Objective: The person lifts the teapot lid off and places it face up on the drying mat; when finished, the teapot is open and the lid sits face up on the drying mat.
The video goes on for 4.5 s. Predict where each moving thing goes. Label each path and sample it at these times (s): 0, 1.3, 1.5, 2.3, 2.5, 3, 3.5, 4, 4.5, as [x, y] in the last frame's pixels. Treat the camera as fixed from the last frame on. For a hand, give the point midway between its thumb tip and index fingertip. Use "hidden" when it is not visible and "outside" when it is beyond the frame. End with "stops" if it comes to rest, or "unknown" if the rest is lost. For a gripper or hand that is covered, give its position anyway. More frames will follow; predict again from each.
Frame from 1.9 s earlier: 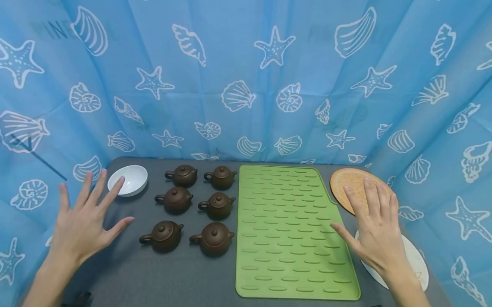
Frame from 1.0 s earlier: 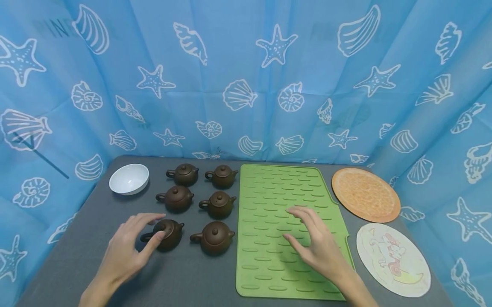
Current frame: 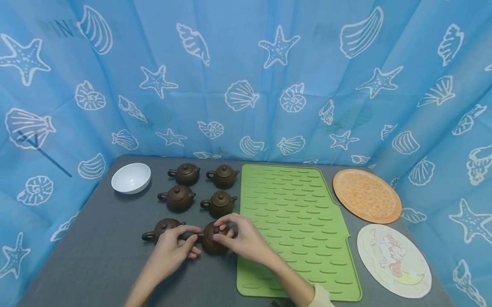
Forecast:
brown clay teapot lid: [216, 232] [231, 228] [239, 225] [253, 235] stops
left hand: [203, 234] [203, 235] [203, 234] [203, 234] [203, 234] [203, 234] [205, 228] [209, 211] [210, 198]
right hand: [218, 232] [238, 227] [244, 218] [256, 234] [257, 238] [255, 239] [256, 230] [243, 213] [226, 198]

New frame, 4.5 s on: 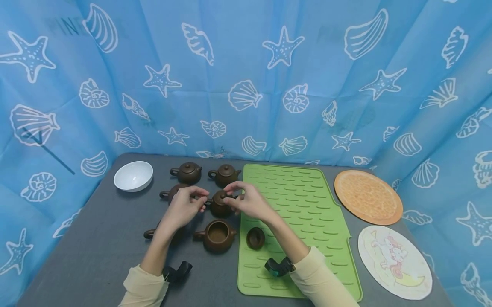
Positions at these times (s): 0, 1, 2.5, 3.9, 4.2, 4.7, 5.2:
brown clay teapot lid: [221, 197] [222, 198] [275, 229] [280, 240] stops
left hand: [212, 197] [212, 199] [212, 199] [213, 199] [214, 196] [216, 182] [219, 173]
right hand: [228, 197] [228, 196] [277, 229] [279, 238] [276, 227] [256, 199] [235, 175]

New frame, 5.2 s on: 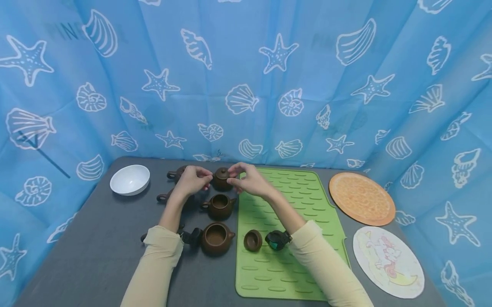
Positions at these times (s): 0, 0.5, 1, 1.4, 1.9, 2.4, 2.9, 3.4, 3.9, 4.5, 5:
brown clay teapot lid: [222, 174] [221, 174] [223, 173] [232, 179] [262, 194] [285, 215] [298, 237] [300, 243] stops
left hand: [217, 176] [215, 171] [215, 173] [215, 173] [215, 174] [215, 173] [214, 173] [215, 173] [215, 173] [208, 171] [183, 167]
right hand: [233, 177] [228, 170] [228, 170] [240, 178] [268, 188] [288, 216] [300, 237] [303, 244] [301, 242] [290, 223] [260, 208]

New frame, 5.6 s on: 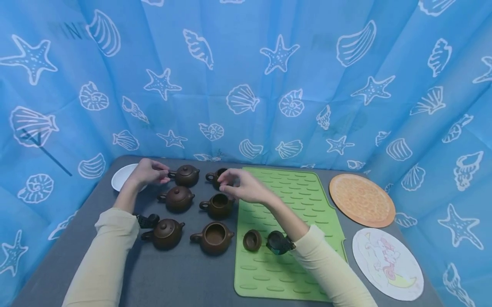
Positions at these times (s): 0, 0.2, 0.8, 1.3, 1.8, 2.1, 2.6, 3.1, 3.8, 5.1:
small brown clay teapot lid: [186, 171] [186, 171] [186, 171] [184, 171] [185, 166] [193, 165] [228, 182] [251, 198] [253, 212] [252, 214]
right hand: [224, 187] [212, 181] [191, 168] [188, 168] [188, 163] [198, 163] [234, 180] [252, 196] [255, 213] [252, 202]

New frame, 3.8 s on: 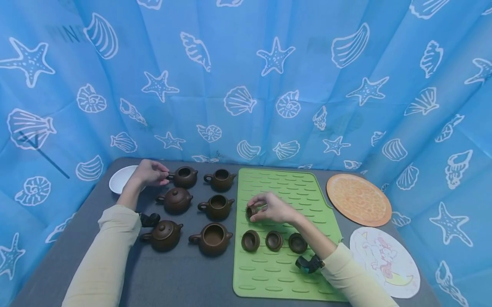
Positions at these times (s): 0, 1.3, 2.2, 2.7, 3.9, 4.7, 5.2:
brown clay teapot lid: [176, 195] [176, 195] [176, 195] [175, 195] [232, 190] [271, 204] [272, 214]
left hand: [171, 173] [167, 174] [163, 197] stops
right hand: [253, 213] [250, 202] [188, 191] [178, 191] [239, 188] [274, 205] [277, 212]

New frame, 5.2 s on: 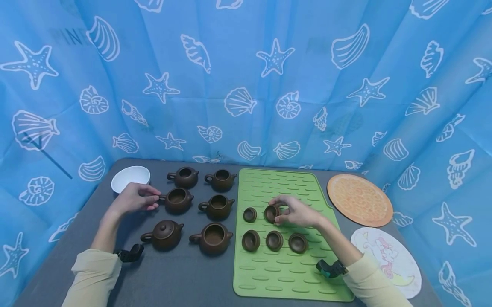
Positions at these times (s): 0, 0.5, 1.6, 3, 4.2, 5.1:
brown clay teapot lid: [164, 229] [164, 229] [164, 229] [163, 230] [245, 208] [296, 211]
left hand: [163, 198] [164, 197] [154, 209] [151, 234] stops
right hand: [277, 212] [273, 215] [240, 211] [166, 228] [248, 201] [300, 209]

